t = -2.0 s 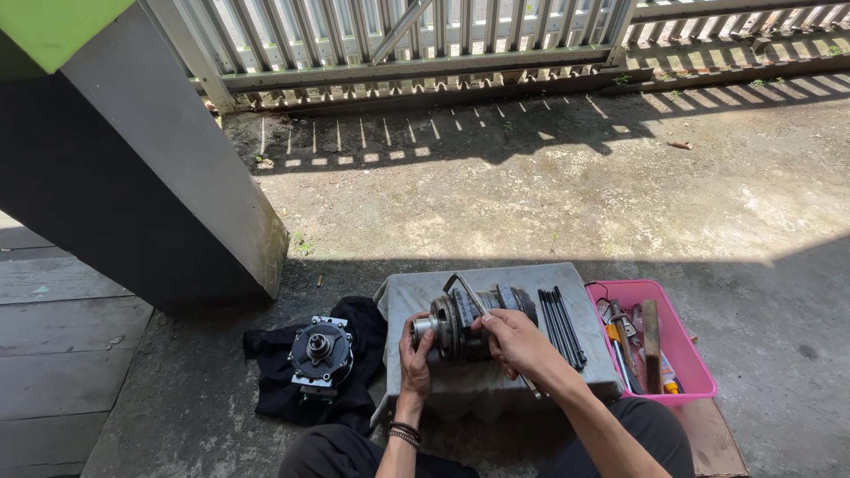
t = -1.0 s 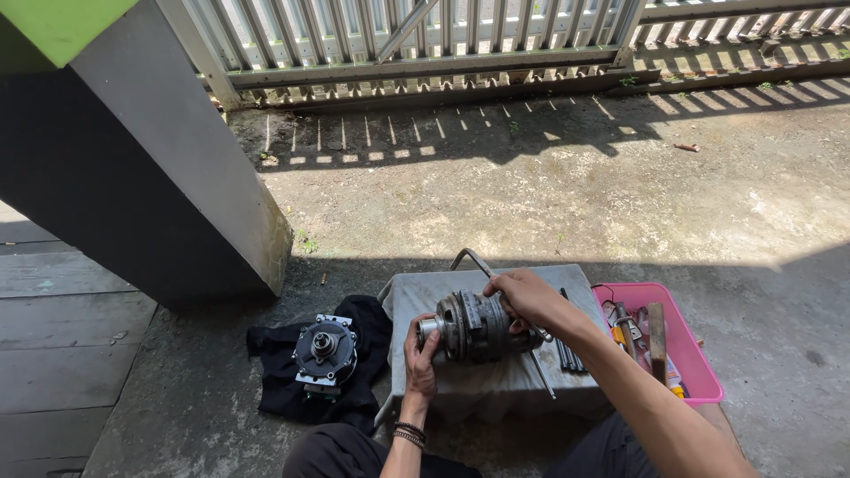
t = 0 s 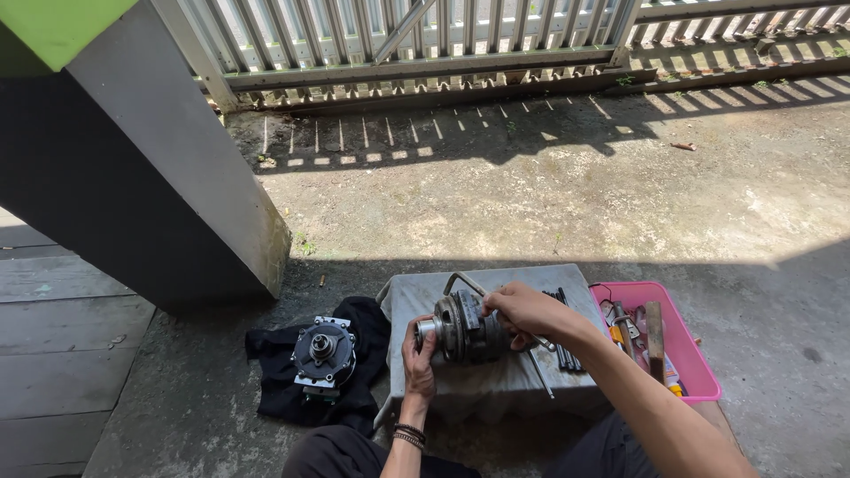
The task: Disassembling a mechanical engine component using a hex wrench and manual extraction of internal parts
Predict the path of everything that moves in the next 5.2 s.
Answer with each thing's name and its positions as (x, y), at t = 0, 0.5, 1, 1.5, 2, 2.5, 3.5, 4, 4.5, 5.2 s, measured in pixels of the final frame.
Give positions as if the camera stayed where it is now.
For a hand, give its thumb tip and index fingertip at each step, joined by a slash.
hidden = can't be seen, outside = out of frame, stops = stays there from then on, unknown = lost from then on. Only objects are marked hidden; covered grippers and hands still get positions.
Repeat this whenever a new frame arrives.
L-shaped hex wrench: (502, 308) (500, 313) (501, 301) (504, 306) (508, 294) (521, 307) (522, 319) (517, 330) stops
round rear end cover: hidden hidden hidden hidden (531, 330) (529, 321) (526, 303) stops
right hand: (489, 299)/(486, 320) (487, 301)/(484, 325) (490, 289)/(482, 308) (492, 290)/(486, 314) (498, 285)/(491, 305) (509, 295)/(506, 318) (520, 299)/(507, 318) (509, 312)/(505, 335) (517, 304)/(505, 323) (515, 307)/(505, 328)

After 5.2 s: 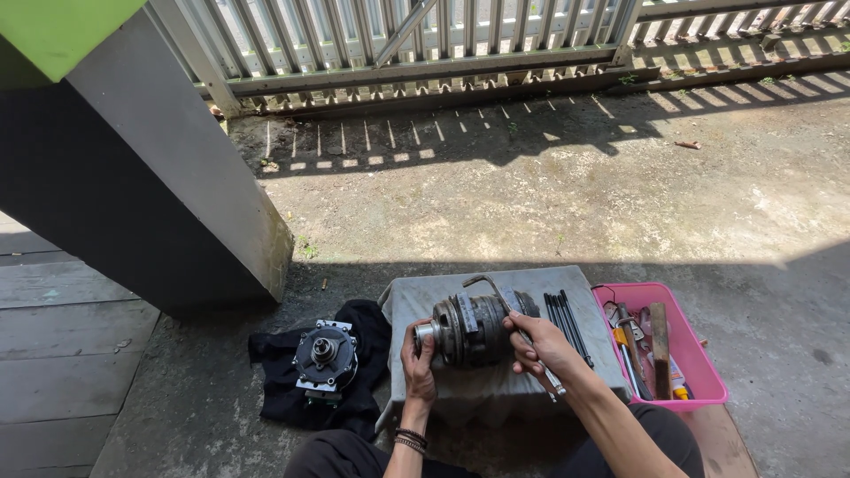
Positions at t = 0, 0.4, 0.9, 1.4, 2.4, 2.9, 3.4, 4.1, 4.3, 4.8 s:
L-shaped hex wrench: (521, 332) (516, 333) (518, 335) (512, 340) (513, 342) (502, 364) (521, 391) (485, 411) stops
right hand: (517, 309)/(507, 330) (513, 310)/(502, 328) (514, 312)/(503, 332) (506, 321)/(500, 343) (511, 320)/(501, 339) (492, 331)/(482, 354) (525, 394)/(508, 413) (483, 419)/(470, 435) stops

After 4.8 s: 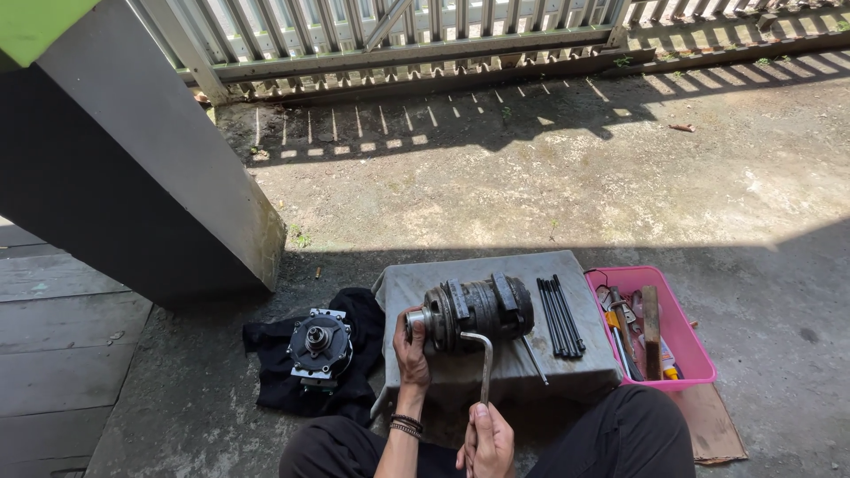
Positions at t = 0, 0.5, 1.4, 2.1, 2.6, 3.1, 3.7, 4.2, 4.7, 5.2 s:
L-shaped hex wrench: (485, 398) (488, 410) (474, 415) (455, 413) (474, 418) (459, 414) (461, 416) (484, 405) (474, 395) (479, 392)
right hand: (484, 407)/(469, 421) (491, 419)/(472, 434) (475, 425)/(454, 439) (454, 424)/(435, 437) (476, 428)/(452, 436) (457, 422)/(434, 434) (460, 425)/(440, 439) (478, 412)/(462, 425) (470, 404)/(454, 421) (477, 401)/(459, 416)

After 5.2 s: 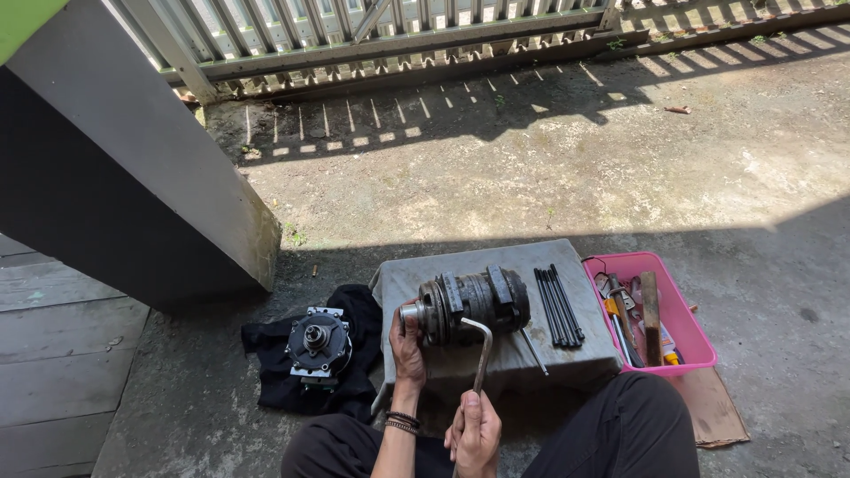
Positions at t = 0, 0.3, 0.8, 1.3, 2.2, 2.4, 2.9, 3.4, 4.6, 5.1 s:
L-shaped hex wrench: (478, 386) (467, 382) (460, 384) (490, 403) (569, 390) (586, 345) (588, 299) (580, 304) stops
round front housing cover with hub: (425, 313) (423, 313) (414, 316) stops
thin metal rod with tag: (527, 340) (527, 340) (527, 340) (527, 340) (527, 340) (527, 340) (527, 340) (527, 340) (523, 340) (560, 300)
left hand: (410, 319)/(422, 300) (409, 317)/(422, 301) (397, 321)/(414, 303) (395, 322)/(415, 304) (397, 323)/(415, 303) (397, 321)/(415, 303) stops
right hand: (476, 396)/(458, 411) (462, 391)/(451, 413) (456, 392)/(447, 413) (486, 412)/(471, 428) (571, 398)/(552, 401) (586, 347)/(571, 352) (584, 300)/(591, 294) (578, 307)/(587, 301) (534, 363)/(553, 368) (573, 336)/(585, 351)

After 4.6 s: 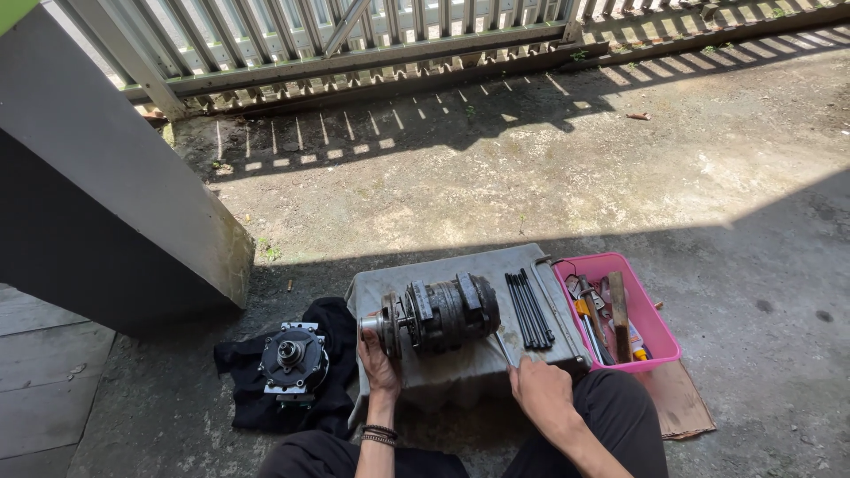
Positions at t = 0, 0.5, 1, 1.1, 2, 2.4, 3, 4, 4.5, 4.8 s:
round front housing cover with hub: (384, 327) (385, 325) (385, 326) (386, 326) (373, 330) (373, 330) (362, 332) (337, 364) (356, 379) (354, 380)
thin metal rod with tag: (501, 345) (535, 305) (539, 303) (541, 304) (539, 312) stops
left hand: (366, 332)/(386, 312) (366, 332)/(385, 313) (366, 333)/(385, 312) (366, 333)/(386, 314) (347, 339)/(370, 315) (341, 340)/(369, 312) (337, 337)/(355, 317) (316, 373)/(343, 345) (303, 390)/(336, 357) (313, 384)/(338, 359)
right hand: (513, 368)/(532, 372) (549, 339)/(561, 354) (561, 328)/(572, 340) (558, 330)/(570, 342) (455, 328)/(487, 283) stops

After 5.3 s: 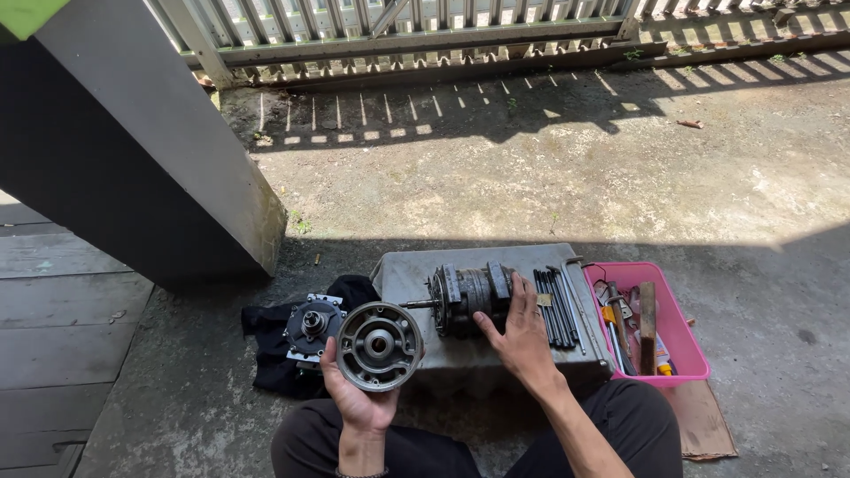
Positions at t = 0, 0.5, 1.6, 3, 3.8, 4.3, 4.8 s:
cylindrical compressor body with shaft: (471, 300) (471, 300) (470, 302) (468, 279) (457, 299) (455, 304) (453, 312)
round front housing cover with hub: (379, 345) (381, 334) (373, 330) (382, 327) (374, 331) (355, 333) (340, 323)
left hand: (330, 342)/(360, 316) (329, 333)/(363, 308) (343, 333)/(365, 326) (352, 328)/(376, 328) (344, 336)/(366, 324) (328, 344)/(339, 321) (310, 335)/(321, 311)
right hand: (476, 315)/(517, 272) (477, 315)/(518, 272) (454, 285)/(480, 262) (489, 250)/(482, 249) (456, 273)/(458, 266) (435, 280)/(447, 295) (426, 294)/(442, 291)

